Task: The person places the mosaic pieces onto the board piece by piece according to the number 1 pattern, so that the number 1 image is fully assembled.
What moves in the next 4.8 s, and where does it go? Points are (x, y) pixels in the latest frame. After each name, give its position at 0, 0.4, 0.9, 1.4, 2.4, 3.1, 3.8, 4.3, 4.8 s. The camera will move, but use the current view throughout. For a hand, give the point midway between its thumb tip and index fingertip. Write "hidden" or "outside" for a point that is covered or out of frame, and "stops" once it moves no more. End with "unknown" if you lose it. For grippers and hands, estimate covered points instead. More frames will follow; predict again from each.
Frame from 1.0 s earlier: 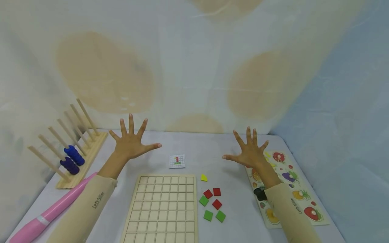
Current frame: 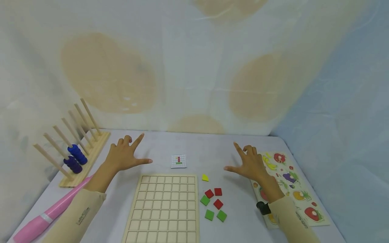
yellow mosaic piece: (205, 178) (205, 178) (205, 178) (205, 178) (205, 178) (203, 177) (201, 178) (200, 174) (180, 177)

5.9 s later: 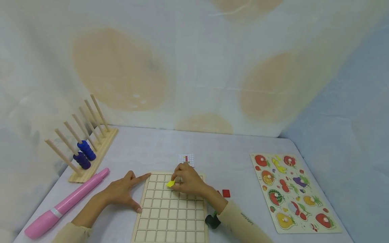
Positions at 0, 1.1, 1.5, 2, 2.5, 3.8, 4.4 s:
red square mosaic tile: (218, 195) (218, 195) (218, 195) (218, 195) (218, 195) (219, 193) (208, 192)
right hand: (173, 184) (170, 186) (185, 187) (206, 189) (216, 193) (220, 195) (207, 193)

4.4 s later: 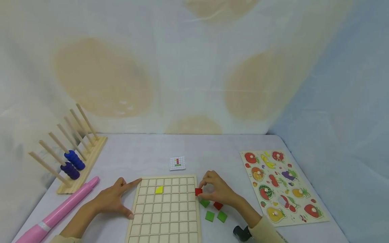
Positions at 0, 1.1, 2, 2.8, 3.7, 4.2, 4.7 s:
red square mosaic tile: (199, 192) (179, 186) (167, 189) stops
right hand: (199, 193) (180, 189) (168, 190) (190, 193) (214, 192) (217, 193) (218, 194)

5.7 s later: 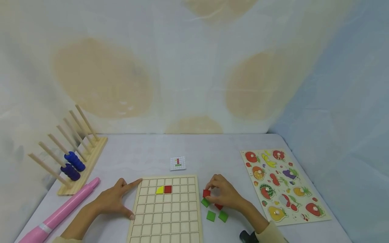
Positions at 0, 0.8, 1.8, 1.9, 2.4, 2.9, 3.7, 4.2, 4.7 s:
red square mosaic tile: (207, 193) (191, 196) (177, 197) (175, 196) (168, 198) stops
right hand: (206, 194) (191, 197) (177, 198) (175, 198) (168, 198) (173, 199) (213, 200) (218, 202) (220, 204)

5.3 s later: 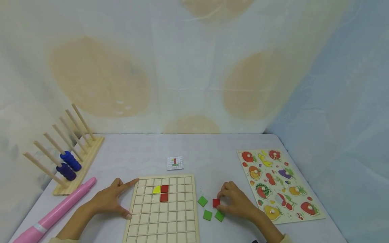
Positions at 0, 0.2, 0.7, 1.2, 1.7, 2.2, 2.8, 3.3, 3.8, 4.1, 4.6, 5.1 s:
red square mosaic tile: (216, 203) (213, 201) (198, 201) (187, 200) (176, 201) (166, 206) stops
right hand: (217, 204) (214, 202) (200, 202) (189, 202) (178, 203) (168, 207) (166, 207) (182, 204) (197, 204) (201, 205) stops

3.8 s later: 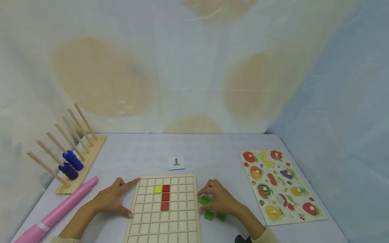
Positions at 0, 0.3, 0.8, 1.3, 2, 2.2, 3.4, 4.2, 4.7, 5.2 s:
green square mosaic tile: (204, 200) (204, 202) (205, 202) (206, 204) (190, 205) (182, 206) (156, 216) stops
right hand: (199, 203) (203, 204) (204, 204) (205, 205) (189, 206) (181, 208) (156, 218) (164, 214) (194, 213) (205, 216)

